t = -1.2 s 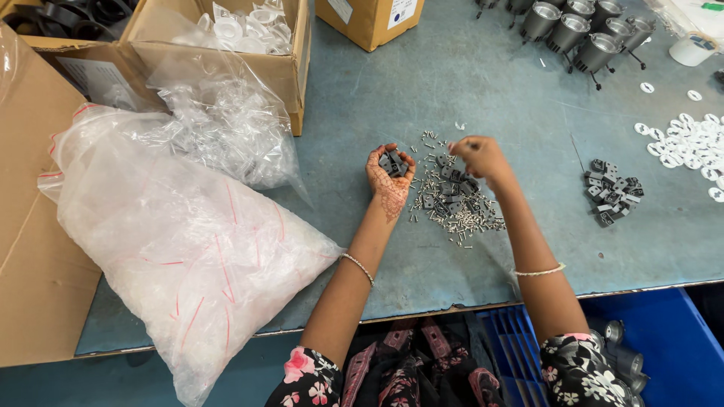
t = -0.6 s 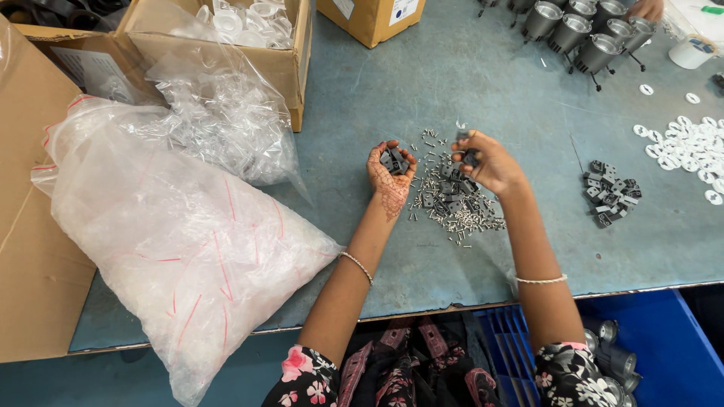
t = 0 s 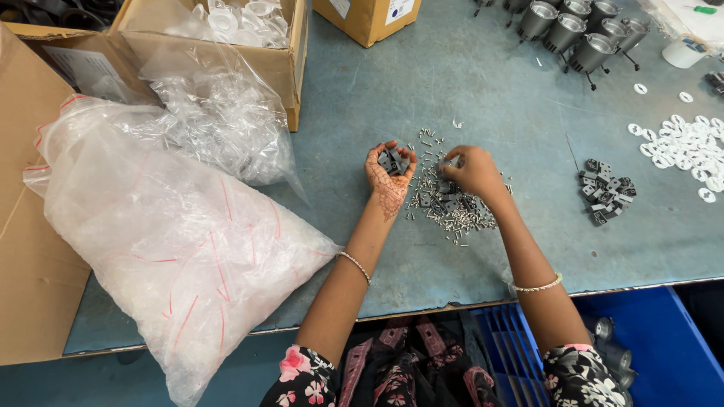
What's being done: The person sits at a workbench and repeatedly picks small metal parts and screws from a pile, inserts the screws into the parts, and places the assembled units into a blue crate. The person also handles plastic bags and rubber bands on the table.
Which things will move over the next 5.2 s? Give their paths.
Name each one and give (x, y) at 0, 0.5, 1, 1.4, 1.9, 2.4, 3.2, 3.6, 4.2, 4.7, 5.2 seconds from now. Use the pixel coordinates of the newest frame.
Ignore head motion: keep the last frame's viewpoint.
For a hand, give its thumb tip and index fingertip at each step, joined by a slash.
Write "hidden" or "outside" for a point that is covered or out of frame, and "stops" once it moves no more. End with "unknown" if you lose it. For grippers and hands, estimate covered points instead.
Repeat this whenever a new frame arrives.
handful of small grey connector blocks: (393, 161) (392, 165) (390, 160) (391, 158) (391, 160) (390, 162) (390, 161) (391, 160) (391, 161) (391, 161) (408, 168)
small bunch of grey connector blocks: hidden hidden hidden (478, 151) (485, 162) (492, 173) (486, 182) (493, 188) (486, 192) (477, 191) (466, 192)
small bunch of grey connector blocks: (456, 163) (405, 168) hidden hidden hidden hidden hidden hidden hidden hidden hidden
left hand: (382, 144)/(392, 144) (379, 149)/(393, 141) (377, 146)/(387, 141) (377, 145)/(387, 141) (377, 146)/(388, 142) (377, 146)/(388, 143) (376, 145)/(387, 142) (377, 145)/(388, 144) (376, 145)/(387, 144) (377, 145)/(387, 144) (393, 149)/(406, 150)
right hand: (443, 167)/(448, 158) (412, 150)/(399, 144) (443, 160)/(451, 156) (467, 151)/(465, 145) (459, 177)/(469, 173) (494, 158)/(484, 160) (472, 190)/(458, 173) (480, 176)/(475, 171) (482, 173)/(474, 176) (457, 189)/(454, 182) (478, 176)/(462, 170)

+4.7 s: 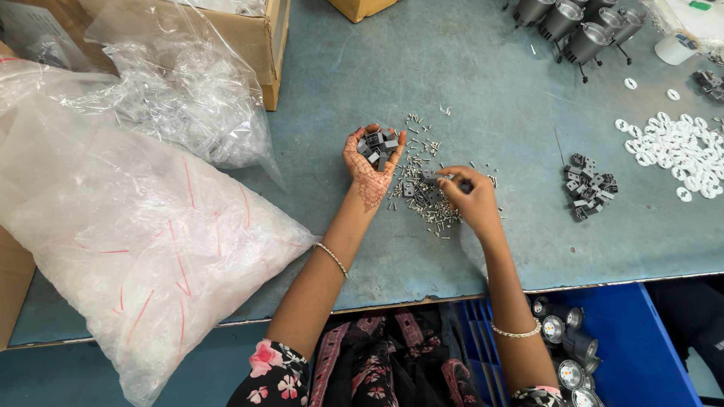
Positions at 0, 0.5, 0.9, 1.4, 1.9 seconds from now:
handful of small grey connector blocks: (377, 148) (395, 157) (444, 175) (588, 209) (619, 183)
small bunch of grey connector blocks: (465, 185) (454, 185) (479, 196) hidden hidden
left hand: (363, 130)/(374, 129) (380, 135)/(393, 137) (436, 154)/(447, 155) (587, 177)/(592, 174) (620, 171)/(616, 151)
right hand: (445, 182)/(442, 174) (468, 169)/(451, 161) (506, 189)/(493, 170) (624, 213)/(617, 195) (640, 193)/(638, 188)

